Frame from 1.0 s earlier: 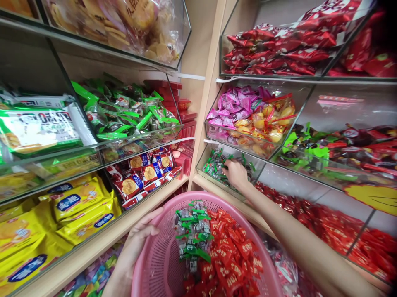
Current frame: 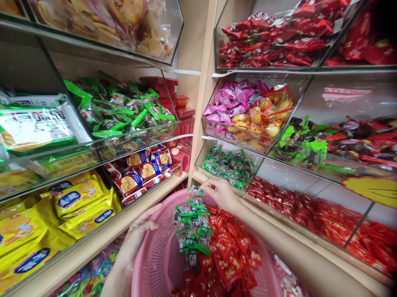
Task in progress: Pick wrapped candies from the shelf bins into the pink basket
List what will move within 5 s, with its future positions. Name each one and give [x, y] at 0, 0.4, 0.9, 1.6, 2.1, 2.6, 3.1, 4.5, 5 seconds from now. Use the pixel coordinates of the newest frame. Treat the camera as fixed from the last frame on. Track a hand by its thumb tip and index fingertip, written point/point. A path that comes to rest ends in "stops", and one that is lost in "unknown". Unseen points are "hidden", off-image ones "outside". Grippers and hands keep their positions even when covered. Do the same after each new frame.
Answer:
green and clear wrapped candy: [197, 192] [190, 197] hidden hidden hidden hidden hidden hidden hidden
green and clear wrapped candy: hidden hidden hidden hidden [223, 167] [205, 181] [183, 227] hidden hidden
right hand: [202, 186]/[202, 190] [194, 195]/[193, 197] [200, 194]/[196, 190] [220, 167]/[223, 166] [220, 166]/[223, 164] [209, 186]/[208, 176] [183, 247]/[183, 234] [212, 168]/[205, 163] [214, 169]/[210, 166]

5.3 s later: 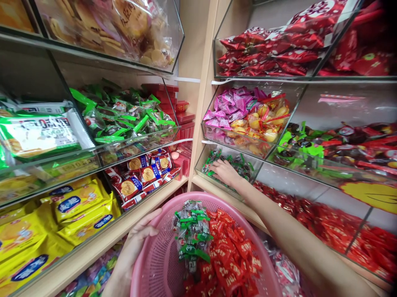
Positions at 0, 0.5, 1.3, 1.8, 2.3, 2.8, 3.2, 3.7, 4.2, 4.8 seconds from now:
green and clear wrapped candy: [211, 169] [204, 219] [197, 220] hidden hidden hidden hidden hidden hidden hidden
green and clear wrapped candy: hidden hidden hidden hidden hidden [221, 165] [200, 209] [206, 197] [210, 216] [208, 221]
right hand: [214, 173]/[211, 171] [211, 221]/[202, 212] [206, 222]/[195, 217] [210, 215]/[198, 209] [212, 170]/[218, 169] [222, 162]/[223, 165] [209, 205]/[208, 213] [215, 201]/[213, 204] [221, 227]/[215, 226] [219, 233]/[213, 232]

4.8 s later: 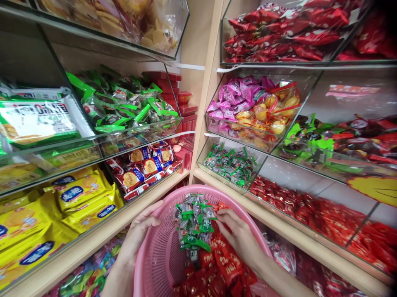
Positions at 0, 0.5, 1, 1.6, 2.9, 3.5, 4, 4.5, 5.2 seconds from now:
green and clear wrapped candy: hidden hidden hidden hidden [236, 156] [197, 231] [192, 230] hidden hidden
right hand: [220, 224]/[214, 223] [216, 224]/[210, 220] [218, 224]/[211, 215] [224, 194]/[220, 191] [238, 160]/[238, 162] [210, 240]/[201, 234] [200, 239]/[200, 238] [204, 236]/[193, 228] [229, 169]/[231, 168]

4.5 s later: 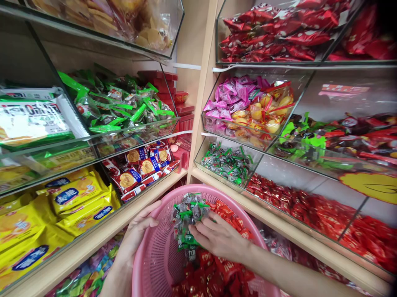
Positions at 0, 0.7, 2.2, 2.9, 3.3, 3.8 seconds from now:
green and clear wrapped candy: hidden [225, 167] [200, 200] [196, 207] hidden hidden
right hand: [202, 235]/[191, 227] [226, 168]/[228, 167] [205, 205]/[205, 194] [189, 224]/[186, 218] [182, 226]/[184, 216] [179, 231]/[183, 215]

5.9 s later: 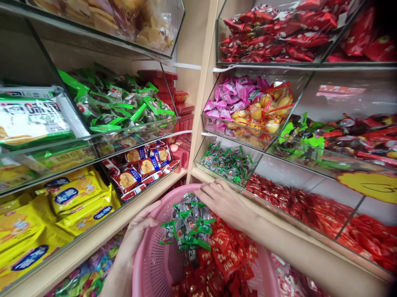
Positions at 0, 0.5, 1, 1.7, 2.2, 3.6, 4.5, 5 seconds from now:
green and clear wrapped candy: hidden hidden hidden hidden hidden [223, 184] [202, 247] [197, 251]
right hand: [207, 198]/[197, 192] [200, 211]/[189, 208] [198, 211]/[192, 210] [205, 210]/[193, 207] [215, 169]/[216, 164] [225, 184]/[223, 173] [207, 251]/[198, 240] [202, 255]/[198, 241]

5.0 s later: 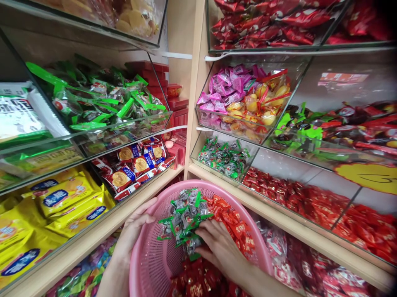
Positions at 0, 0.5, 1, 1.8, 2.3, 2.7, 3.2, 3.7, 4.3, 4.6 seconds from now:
pink plastic basket: [201, 248] [199, 242] [200, 234] [200, 236] [201, 240] stops
green and clear wrapped candy: hidden hidden hidden [206, 154] [211, 152] [207, 189] [204, 194] [201, 196] hidden hidden
right hand: [199, 250]/[194, 236] [213, 221]/[209, 211] [204, 158]/[207, 151] [205, 159]/[209, 150] [210, 157]/[214, 149] [206, 195]/[207, 188] [205, 199]/[202, 191] [203, 199]/[199, 191] [205, 199]/[202, 191] [220, 168]/[214, 163]

